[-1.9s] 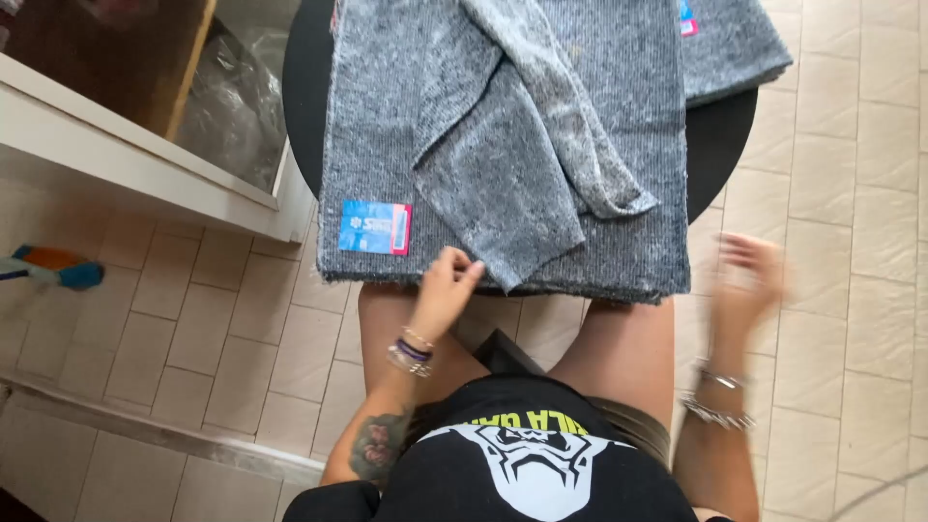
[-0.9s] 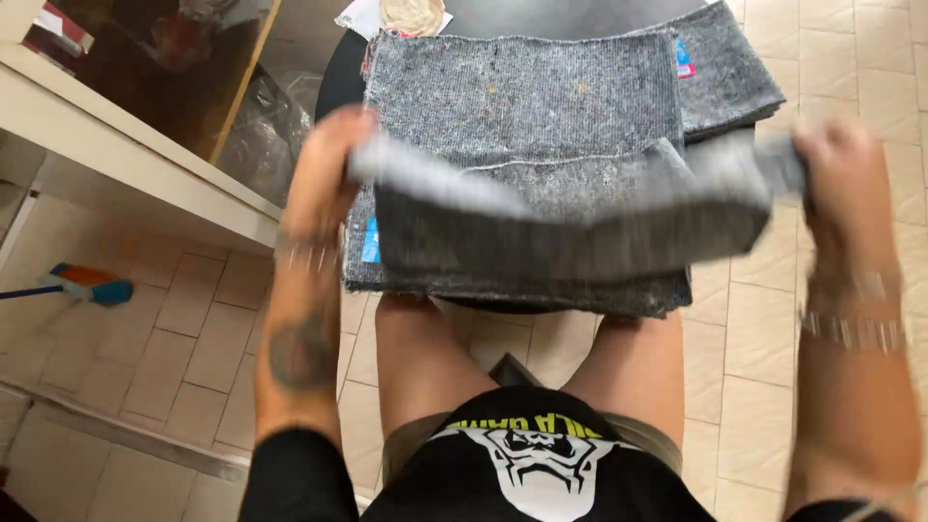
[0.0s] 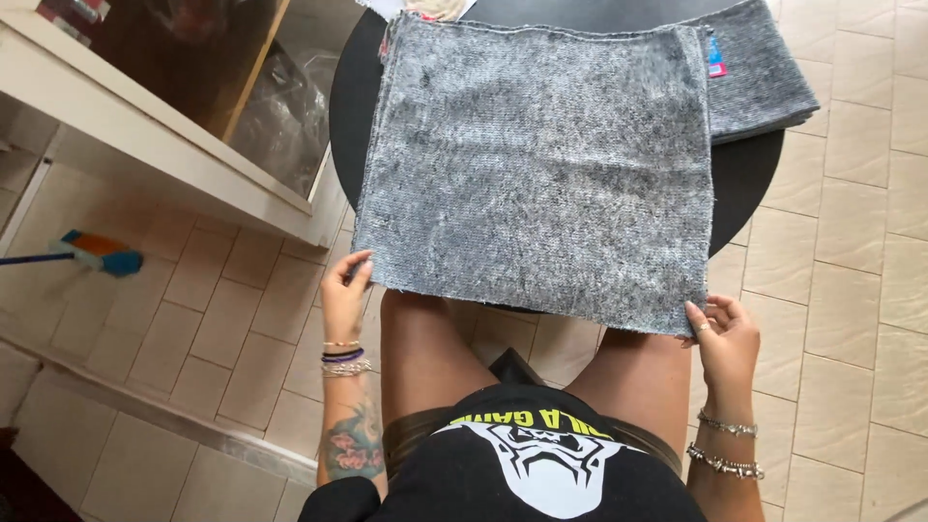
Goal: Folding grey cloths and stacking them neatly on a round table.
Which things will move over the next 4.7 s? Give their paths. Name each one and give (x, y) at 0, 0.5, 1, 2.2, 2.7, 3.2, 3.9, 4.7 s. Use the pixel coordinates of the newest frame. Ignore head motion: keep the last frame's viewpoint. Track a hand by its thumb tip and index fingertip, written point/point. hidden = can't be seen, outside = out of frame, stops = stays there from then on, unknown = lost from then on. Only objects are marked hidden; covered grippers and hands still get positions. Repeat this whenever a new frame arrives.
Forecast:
grey cloth with blue label: (539, 167) (566, 169) (573, 160) (596, 156) (674, 145) (589, 187) (533, 193) (557, 241)
left hand: (372, 264)/(372, 253) (471, 253)/(472, 238) (552, 277)/(549, 269) (507, 287)/(507, 275) (396, 99)/(357, 109) outside (449, 242)/(441, 236) (514, 268)/(533, 271)
right hand: (689, 306)/(702, 300) (663, 284)/(674, 273) (576, 267)/(574, 267) (667, 204)/(676, 210) outside unknown

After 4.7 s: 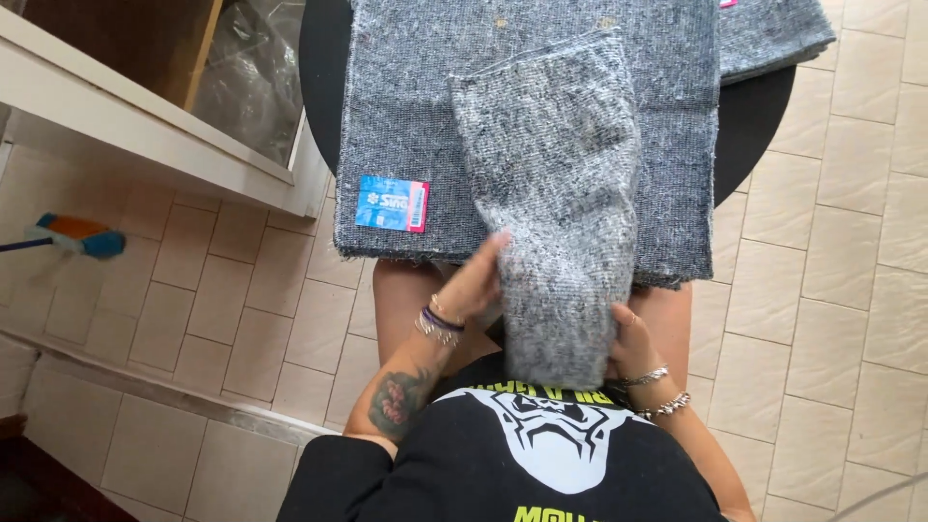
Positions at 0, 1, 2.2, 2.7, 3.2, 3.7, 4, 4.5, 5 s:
grey cloth with blue label: (554, 203) (523, 119) (524, 180) (518, 176) (516, 176) (520, 176) (524, 178) (524, 178) (535, 182)
left hand: (510, 236)/(530, 237) (385, 189)/(356, 177) (498, 181)/(501, 133) (480, 259)/(475, 200) (481, 235)/(471, 189) (531, 163)/(546, 130) (481, 122)/(465, 79) (407, 140)/(384, 110) (377, 223)/(372, 192)
right hand: (607, 306)/(584, 293) (698, 183)/(714, 171) (641, 179)/(650, 179) (673, 184)/(685, 184) (691, 130)/(694, 114) (537, 164)/(537, 120) (556, 140)/(584, 98) (652, 185)/(674, 164) (633, 286)/(638, 267)

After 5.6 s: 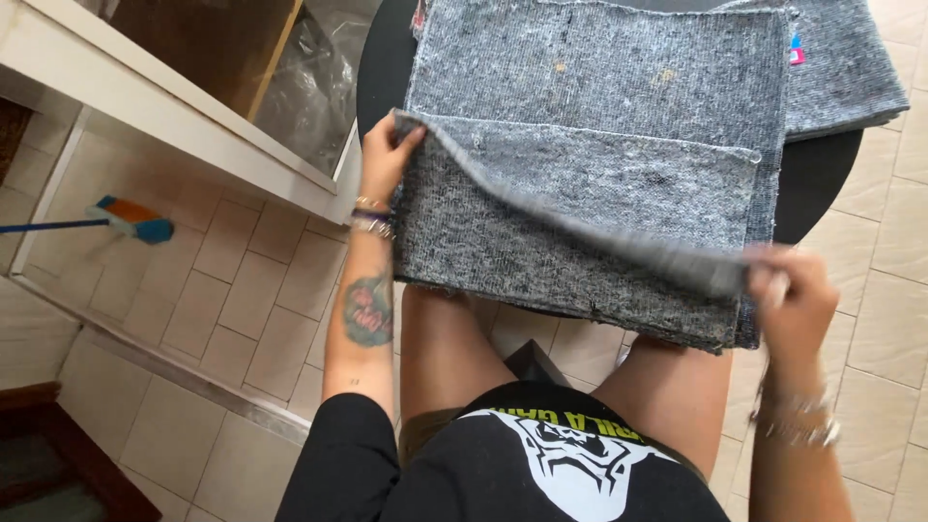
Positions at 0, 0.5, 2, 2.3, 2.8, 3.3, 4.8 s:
left hand: (426, 131)/(419, 130) (425, 138)/(436, 132) (435, 149)/(432, 114) (434, 155)/(429, 120) (526, 165)/(544, 148) (546, 263)/(536, 220) (477, 196)/(451, 163)
right hand: (758, 267)/(751, 257) (718, 201)/(728, 172) (750, 160)/(735, 150) (738, 164)/(731, 152) (584, 187)/(574, 153) (567, 281)/(574, 239) (635, 197)/(684, 158)

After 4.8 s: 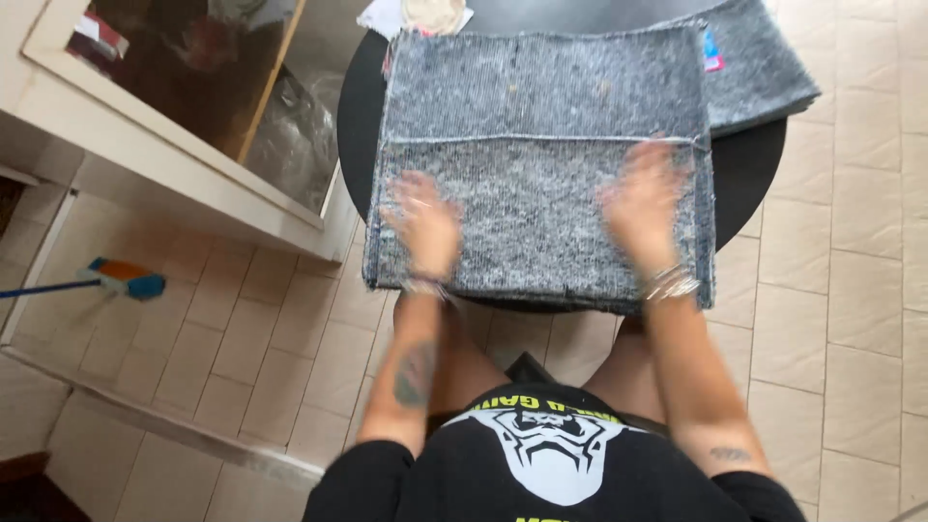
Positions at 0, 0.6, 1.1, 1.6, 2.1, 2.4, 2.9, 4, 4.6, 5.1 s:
grey cloth with blue label: (536, 218) (536, 218) (544, 219) (553, 217) (613, 214) stops
left hand: (456, 204)/(429, 177) (422, 261)/(396, 237) (407, 278)/(396, 264) (462, 267)/(433, 244) (643, 321)/(651, 285) (573, 244)/(570, 215) (568, 237)/(571, 202) (579, 184)/(561, 147) (585, 251)/(576, 203) (544, 292)/(549, 259)
right hand: (598, 187)/(634, 148) (608, 248)/(638, 212) (608, 247)/(639, 212) (614, 244)/(637, 216) (643, 202)/(659, 185) (666, 222)/(682, 186) (661, 200)/(702, 142) (607, 282)/(624, 243) (609, 283)/(626, 242) (598, 292)/(622, 247)

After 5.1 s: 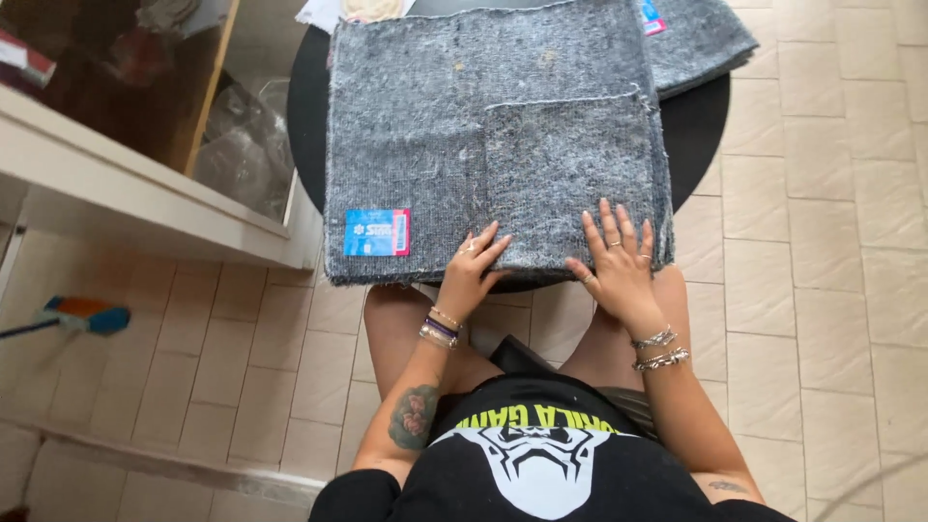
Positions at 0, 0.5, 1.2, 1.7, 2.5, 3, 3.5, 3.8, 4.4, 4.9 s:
grey cloth with blue label: (568, 184) (553, 207) (539, 258) (549, 217) (801, 191) (792, 62) outside (672, 17) stops
left hand: (512, 272)/(512, 238) (524, 262)/(531, 251) (450, 197)/(431, 182) (489, 251)/(458, 209) (504, 169)/(498, 141) (498, 146)/(507, 121) stops
right hand: (563, 265)/(582, 218) (602, 264)/(583, 231) (632, 218)/(645, 221) (616, 236)/(609, 205) (861, 233)/(889, 157) (790, 40)/outside (685, 44)/(725, 14) (657, 78)/(698, 49) (645, 85)/(680, 70) (668, 51)/(749, 10)

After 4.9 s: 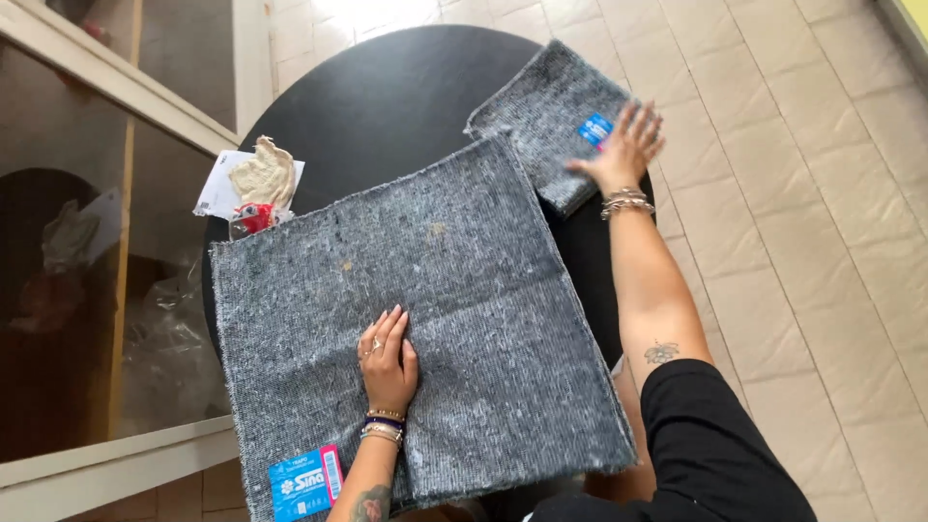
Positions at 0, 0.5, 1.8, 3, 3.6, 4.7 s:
grey cloth with blue label: (413, 322) (413, 322) (400, 345) (397, 458) (418, 391) (431, 419)
left hand: (405, 341)/(406, 315) (406, 344)/(405, 315) outside outside outside outside
right hand: (563, 164)/(631, 106) (587, 233)/(630, 189) (621, 423)/(631, 426) (700, 236)/(696, 202) (618, 444)/(631, 391) (652, 520)/(623, 495)

